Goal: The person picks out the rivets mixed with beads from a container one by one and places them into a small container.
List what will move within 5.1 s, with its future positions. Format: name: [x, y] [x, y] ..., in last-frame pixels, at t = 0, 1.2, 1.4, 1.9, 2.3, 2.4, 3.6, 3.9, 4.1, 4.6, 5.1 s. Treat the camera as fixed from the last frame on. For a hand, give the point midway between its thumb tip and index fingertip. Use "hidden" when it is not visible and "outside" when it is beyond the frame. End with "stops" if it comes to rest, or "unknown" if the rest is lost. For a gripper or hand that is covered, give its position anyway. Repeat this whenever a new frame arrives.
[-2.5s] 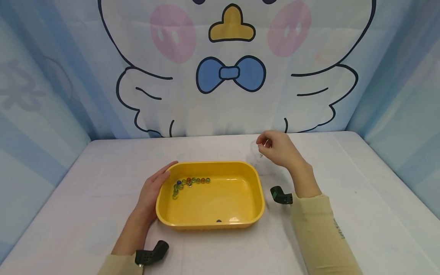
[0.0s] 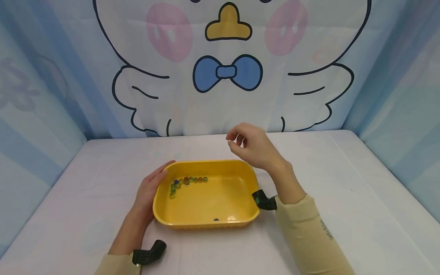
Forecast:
right hand: [231, 143] [209, 153] [208, 156] [205, 162] [200, 171] [199, 172] [192, 186] [189, 186] [189, 185] [189, 188] [192, 192]

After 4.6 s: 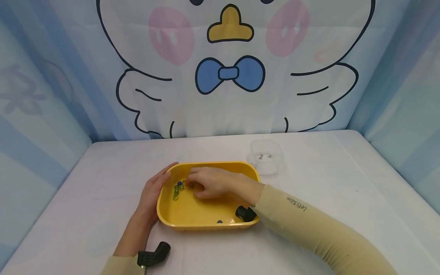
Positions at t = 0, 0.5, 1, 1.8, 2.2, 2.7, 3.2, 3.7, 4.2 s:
small silver rivet: hidden hidden hidden hidden hidden hidden hidden [189, 185] [193, 176]
right hand: [192, 190] [195, 193] [197, 194] [194, 183] [193, 185] [193, 187] [193, 190] [193, 186] [196, 177]

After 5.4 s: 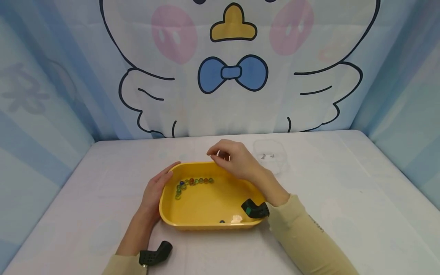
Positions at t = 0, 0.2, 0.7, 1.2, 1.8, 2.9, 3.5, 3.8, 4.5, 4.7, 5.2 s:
small silver rivet: [209, 156] [212, 151] [227, 145] [243, 140] [260, 143] hidden hidden hidden hidden hidden hidden
right hand: [212, 156] [215, 152] [230, 146] [246, 142] [263, 144] [266, 144] [257, 144] [251, 144] [237, 147] [232, 148] [217, 155]

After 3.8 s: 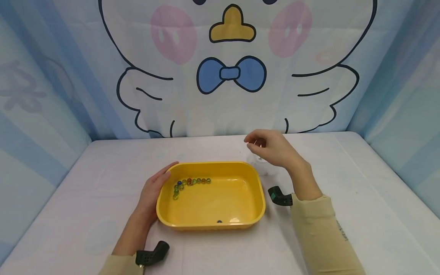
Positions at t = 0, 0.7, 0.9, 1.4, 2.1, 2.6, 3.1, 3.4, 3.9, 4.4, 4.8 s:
right hand: [249, 145] [236, 147] [230, 149] [215, 155] [205, 166] [201, 174] [196, 181] [195, 184] [193, 186] [194, 187] [194, 190]

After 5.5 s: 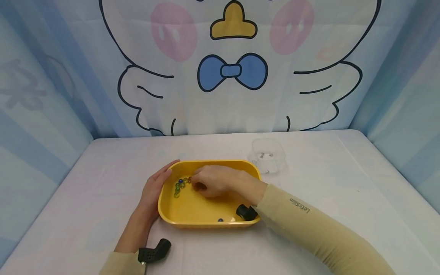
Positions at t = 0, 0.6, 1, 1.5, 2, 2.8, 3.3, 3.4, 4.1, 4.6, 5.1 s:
small silver rivet: hidden hidden hidden hidden hidden [207, 173] [209, 167] [210, 166] [223, 154] [237, 148] [248, 145]
right hand: [198, 191] [202, 192] [203, 191] [201, 188] [204, 182] [208, 173] [210, 166] [211, 165] [224, 154] [238, 148] [250, 146]

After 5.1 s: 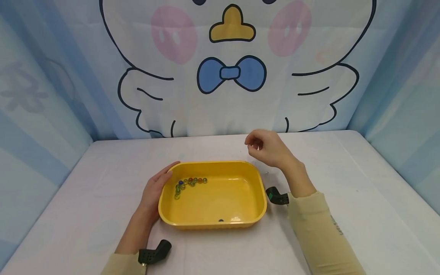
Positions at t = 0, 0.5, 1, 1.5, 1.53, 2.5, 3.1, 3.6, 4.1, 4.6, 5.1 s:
small silver rivet: [247, 146] [256, 147] [260, 145] hidden hidden hidden hidden hidden hidden hidden hidden
right hand: [249, 146] [258, 147] [262, 146] [260, 145] [260, 144] [248, 141] [235, 146] [228, 150] [218, 157] [212, 162] [207, 173]

